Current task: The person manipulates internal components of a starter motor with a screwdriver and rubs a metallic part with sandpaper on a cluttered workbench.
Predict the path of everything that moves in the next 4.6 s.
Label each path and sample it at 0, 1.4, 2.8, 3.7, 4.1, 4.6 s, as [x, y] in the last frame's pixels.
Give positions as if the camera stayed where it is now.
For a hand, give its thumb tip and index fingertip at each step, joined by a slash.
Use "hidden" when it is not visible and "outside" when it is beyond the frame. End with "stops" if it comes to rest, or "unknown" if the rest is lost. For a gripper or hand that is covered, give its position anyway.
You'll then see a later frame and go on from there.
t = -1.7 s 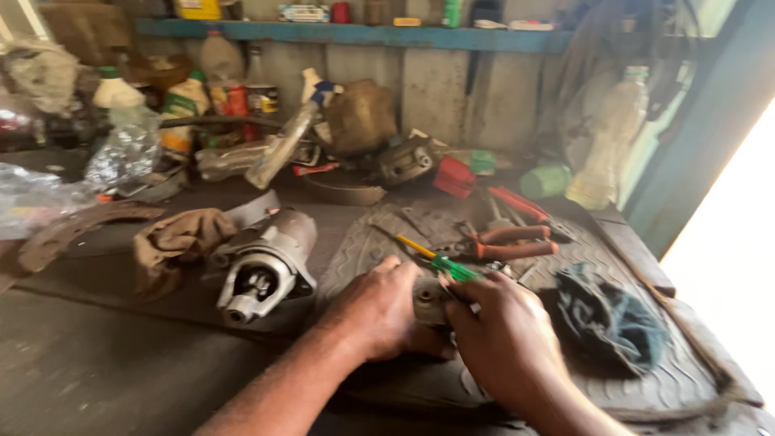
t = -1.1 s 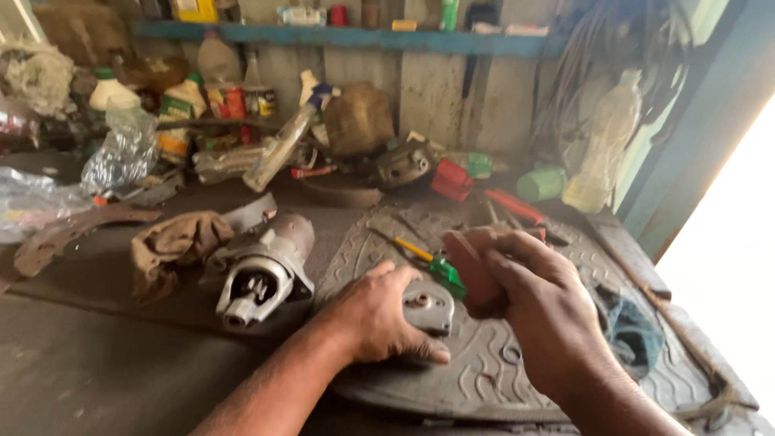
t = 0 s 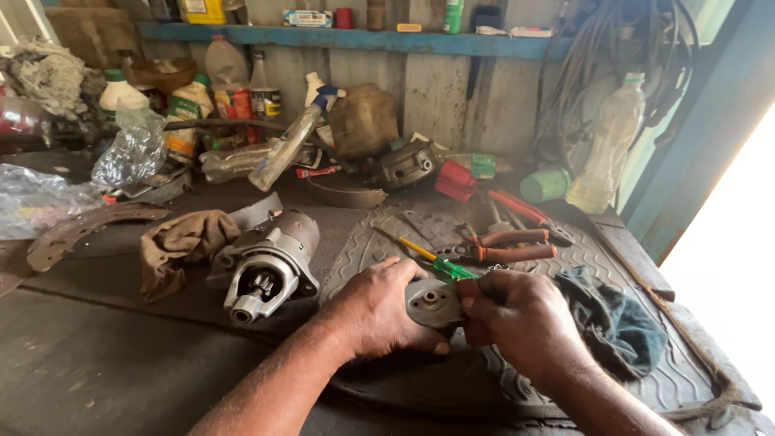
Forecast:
reddish-brown sandpaper piece: [473, 310] [487, 299] [498, 298] [464, 311] [435, 332] [498, 278]
left hand: [441, 353]/[425, 281] [443, 363]/[435, 286] [432, 363]/[440, 264] [446, 345]/[412, 280] [436, 335]/[414, 278] [438, 357]/[438, 276]
right hand: [462, 296]/[464, 306] [486, 284]/[483, 283] [501, 279]/[488, 284] [456, 312]/[462, 306] [440, 312]/[446, 315] [511, 253]/[496, 253]

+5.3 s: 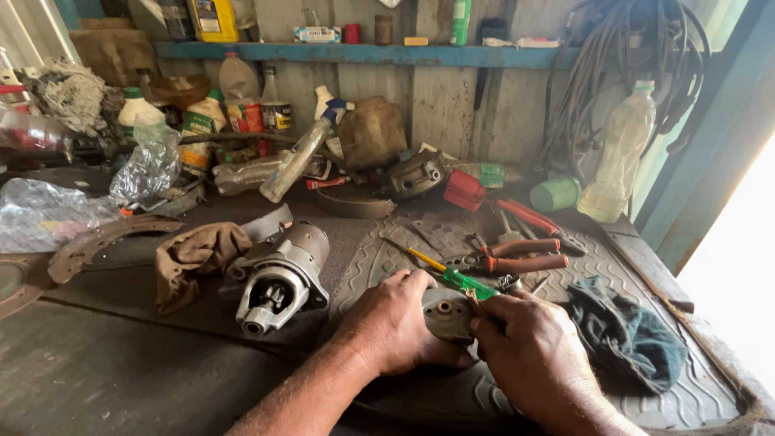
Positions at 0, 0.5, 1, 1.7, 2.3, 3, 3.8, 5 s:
reddish-brown sandpaper piece: [476, 306] [486, 300] [481, 320] [497, 298] [510, 280] [469, 305] hidden [484, 316]
left hand: [464, 362]/[426, 289] [460, 351]/[421, 284] [457, 361]/[412, 279] [427, 361]/[436, 274] [451, 364]/[445, 283] [456, 375]/[435, 293] [461, 376]/[437, 295] [440, 294]/[433, 312]
right hand: [472, 321]/[476, 308] [483, 296]/[480, 289] [477, 314]/[466, 309] [540, 281]/[515, 264] [505, 277]/[507, 290] [459, 304]/[472, 294] [486, 287]/[498, 281] [478, 283]/[475, 276]

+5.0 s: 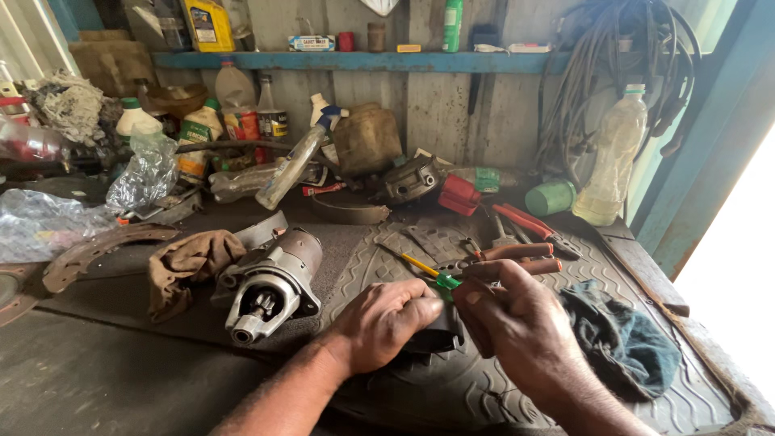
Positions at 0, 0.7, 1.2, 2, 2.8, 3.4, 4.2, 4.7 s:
reddish-brown sandpaper piece: [476, 320] [465, 315] [495, 294] [540, 296] [474, 335] [471, 340] [472, 341] [477, 345]
left hand: [431, 298]/[426, 316] [432, 295]/[421, 312] [434, 301]/[431, 310] [461, 313]/[433, 301] [439, 297]/[422, 297] [442, 299]/[420, 298] [446, 297]/[426, 300] [449, 300]/[424, 302]
right hand: [469, 287]/[467, 280] [464, 288]/[472, 274] [493, 269]/[499, 265] [549, 264]/[539, 251] [465, 287]/[461, 301] [469, 303]/[479, 302] [472, 298]/[473, 309] [473, 301]/[479, 299]

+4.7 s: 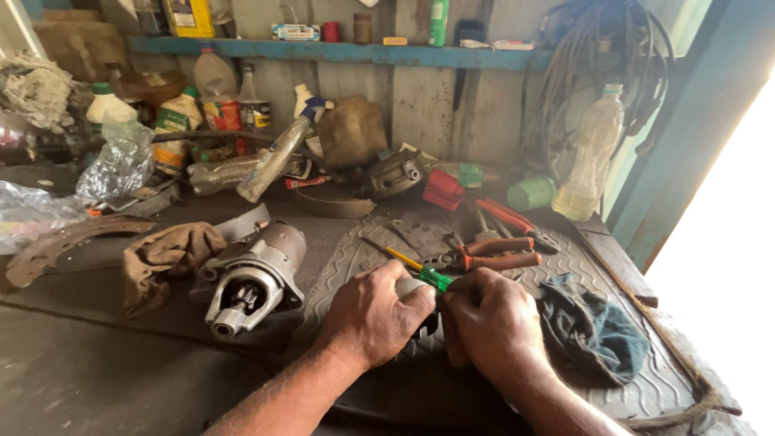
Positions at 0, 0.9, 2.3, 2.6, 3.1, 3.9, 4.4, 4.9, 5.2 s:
reddish-brown sandpaper piece: [454, 335] [493, 308] [447, 301] [441, 302] [443, 292] [458, 300] [469, 299] [456, 282] [447, 284]
left hand: [427, 291]/[403, 294] [426, 286]/[400, 263] [421, 278]/[421, 270] [413, 270]/[414, 271] [414, 269]/[415, 269] [415, 287]/[422, 277] [413, 309]/[419, 282] [414, 294]/[418, 283] [413, 287]/[419, 282]
right hand: [451, 292]/[457, 291] [485, 272]/[480, 259] [433, 295]/[445, 294] [418, 313]/[433, 305] [425, 296]/[438, 293] [445, 276]/[455, 279] [460, 274]/[454, 276] [447, 281]/[440, 273] [437, 285]/[436, 291]

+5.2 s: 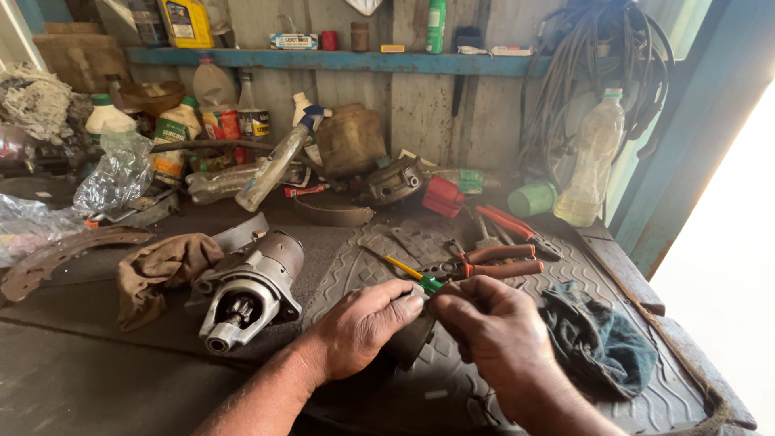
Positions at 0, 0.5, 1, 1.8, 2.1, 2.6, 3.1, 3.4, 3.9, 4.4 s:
round grey metal end cap: [412, 332] [412, 335] [412, 332] [404, 332] [402, 333] [408, 334] [405, 328] [399, 324] [393, 316] [398, 311]
reddish-brown sandpaper piece: [449, 297] [451, 301] [471, 293] [443, 317] [442, 327] [439, 320] [442, 327] [451, 302] [474, 303] [478, 295]
left hand: [415, 301]/[421, 295] [419, 309]/[429, 304] [408, 312]/[423, 307] [411, 291]/[395, 322] [412, 294]/[398, 319] [412, 298]/[410, 320] [414, 312]/[422, 300] [397, 291]/[399, 316] [398, 281]/[406, 290] [399, 334]/[406, 268]
right hand: [440, 298]/[439, 304] [441, 293]/[450, 301] [460, 292]/[470, 279] [437, 296]/[437, 298] [438, 304]/[445, 298] [431, 294]/[443, 285] [436, 305]/[449, 303] [449, 287]/[460, 279] [474, 280]/[463, 274] [477, 276]/[472, 265]

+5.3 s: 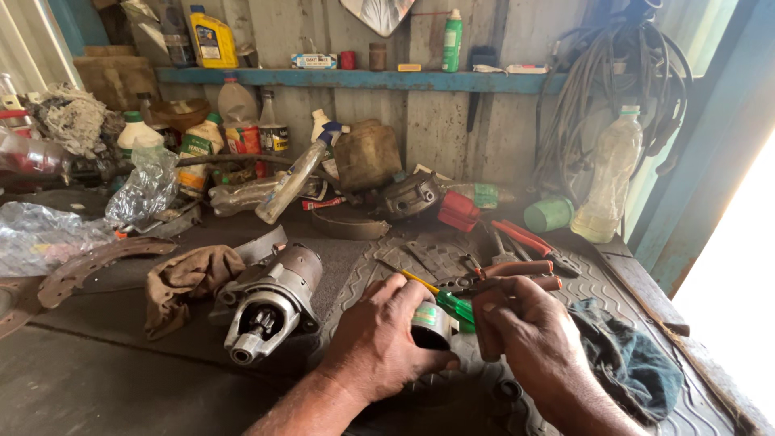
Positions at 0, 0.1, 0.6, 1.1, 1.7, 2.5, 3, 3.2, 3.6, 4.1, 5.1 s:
reddish-brown sandpaper piece: [488, 323] [480, 324] [463, 331] [461, 334] [460, 337] [463, 339] [461, 339] [459, 337] [476, 327] [500, 334] [473, 314]
left hand: [453, 364]/[428, 304] [455, 362]/[430, 300] [453, 349]/[432, 302] [454, 351]/[428, 304] [451, 351]/[426, 303] [457, 351]/[429, 305] [460, 351]/[430, 310] [462, 350]/[428, 309] [458, 367]/[429, 311] [457, 357]/[432, 304] [467, 364]/[437, 313]
right hand: [490, 305]/[481, 300] [479, 302]/[474, 303] [463, 315]/[464, 299] [461, 316]/[465, 296] [462, 314]/[468, 315] [464, 316]/[470, 322] [462, 310]/[472, 312] [464, 309]/[476, 300] [481, 311]/[490, 297] [484, 296]/[481, 289] [470, 311]/[465, 309]

